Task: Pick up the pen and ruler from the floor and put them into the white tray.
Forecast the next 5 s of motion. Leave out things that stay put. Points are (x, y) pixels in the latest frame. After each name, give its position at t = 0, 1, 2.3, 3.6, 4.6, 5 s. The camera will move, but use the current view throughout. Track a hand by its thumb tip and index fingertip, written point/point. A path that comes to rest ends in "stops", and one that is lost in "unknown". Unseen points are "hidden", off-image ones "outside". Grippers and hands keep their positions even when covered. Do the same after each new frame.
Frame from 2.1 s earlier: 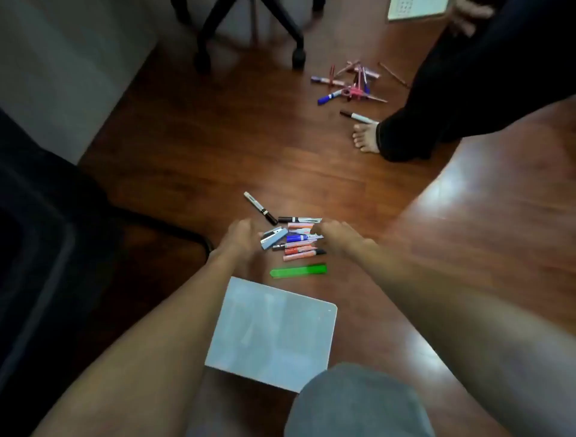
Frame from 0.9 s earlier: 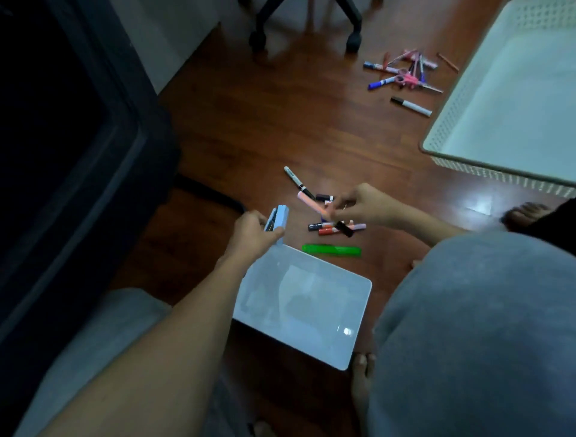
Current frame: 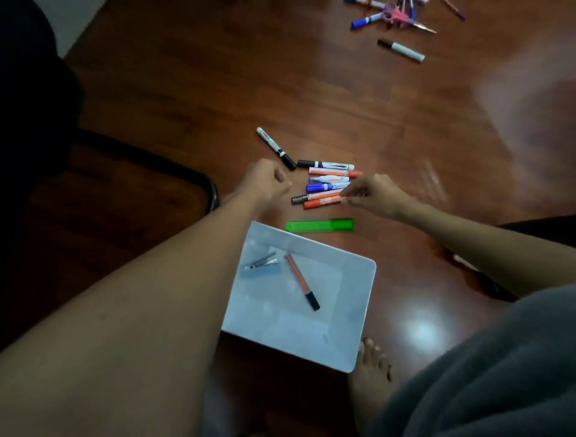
orange marker with black cap: (314, 196) (300, 184) (261, 262) (255, 296) stops
orange marker with red cap: (326, 201) (348, 200) (300, 254) (278, 301) stops
green ruler: (320, 225) (320, 225) (320, 225) (326, 226) (255, 206) (262, 275)
white marker with blue cap: (328, 187) (328, 187) (328, 187) (337, 191) (329, 199) (301, 253)
left hand: (290, 183)/(285, 183) (284, 191)/(280, 191) (256, 287)/(250, 292) (313, 226)/(312, 221) (257, 241)/(248, 237) (276, 314)/(265, 306)
right hand: (350, 201)/(345, 195) (374, 198)/(368, 192) (321, 289)/(316, 284) (359, 197)/(362, 193) (343, 244)/(346, 246) (328, 292)/(330, 284)

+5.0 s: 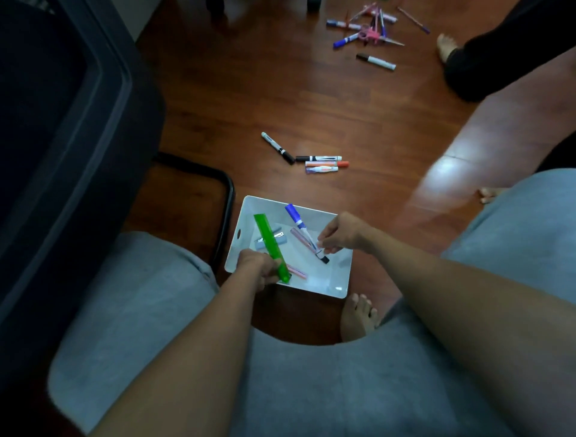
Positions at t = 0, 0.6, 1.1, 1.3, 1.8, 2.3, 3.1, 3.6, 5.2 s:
white marker with blue cap: (301, 226) (302, 243) stops
white marker with black cap: (278, 148) (278, 148) (279, 147) (277, 152) (266, 160) (273, 155) (284, 253) (330, 260) (330, 260)
orange marker with red cap: (327, 164) (327, 164) (327, 164) (319, 166) (318, 182) (341, 166) (299, 260) stops
white marker with black cap: (319, 158) (319, 158) (319, 158) (319, 158) (319, 158) (319, 158) (319, 158) (319, 158) (261, 153)
white correction pen: (321, 169) (321, 169) (321, 169) (321, 169) (315, 184) (318, 186) (318, 186) (318, 186) (301, 170)
left hand: (284, 265)/(275, 262) (288, 173)/(280, 176) (288, 145)/(283, 143) (285, 148)/(282, 149) (269, 161)/(267, 143) (279, 157)/(269, 144) (274, 226)/(266, 225) (289, 163)/(288, 160) (257, 187)/(256, 186)
right hand: (322, 247)/(323, 243) (339, 187)/(341, 186) (329, 166)/(328, 162) (324, 171)/(324, 168) (317, 193)/(328, 186) (331, 167)/(339, 169) (309, 223)/(315, 221) (327, 180)/(331, 179) (305, 184)/(317, 183)

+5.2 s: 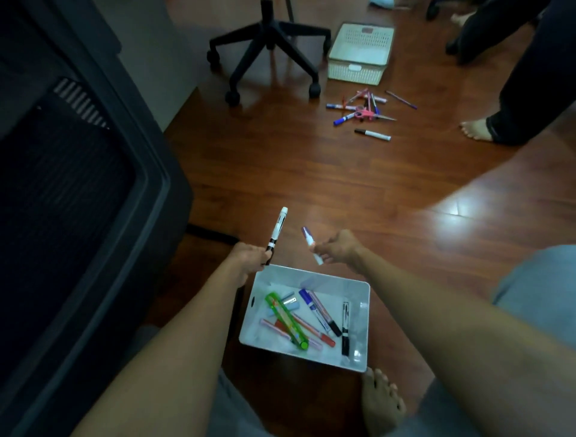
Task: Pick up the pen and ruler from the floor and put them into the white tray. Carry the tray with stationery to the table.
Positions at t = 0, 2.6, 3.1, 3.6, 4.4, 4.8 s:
white marker with black cap: (275, 234) outside stops
white correction pen: (312, 245) outside outside hidden hidden hidden

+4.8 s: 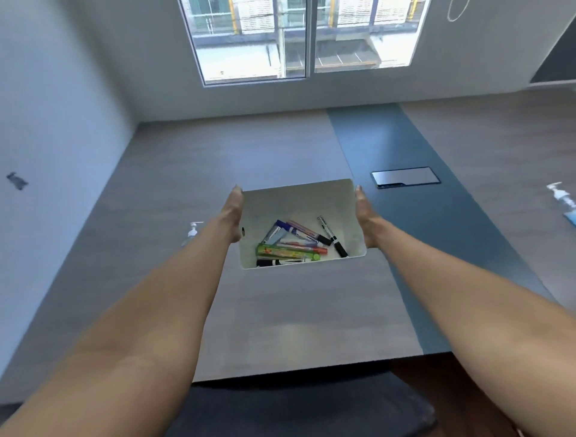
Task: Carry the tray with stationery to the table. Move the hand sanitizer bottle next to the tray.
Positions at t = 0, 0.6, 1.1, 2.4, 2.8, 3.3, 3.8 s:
white plastic tray: (301, 224) (278, 245) stops
blue hand sanitizer pump bottle: (192, 238) (192, 238) (192, 238) (188, 252) (195, 236) (193, 249) (192, 254)
left hand: (244, 189)/(253, 203) (227, 212)/(249, 232) (201, 204)/(210, 220) (185, 251)/(186, 253) (194, 242)/(188, 238) (194, 259)/(187, 249) (194, 268)/(180, 259)
right hand: (356, 191)/(342, 203) (325, 207)/(323, 232) (298, 197)/(312, 199) (192, 249)/(193, 253) (196, 246)/(207, 232) (190, 265)/(205, 245) (190, 273)/(196, 263)

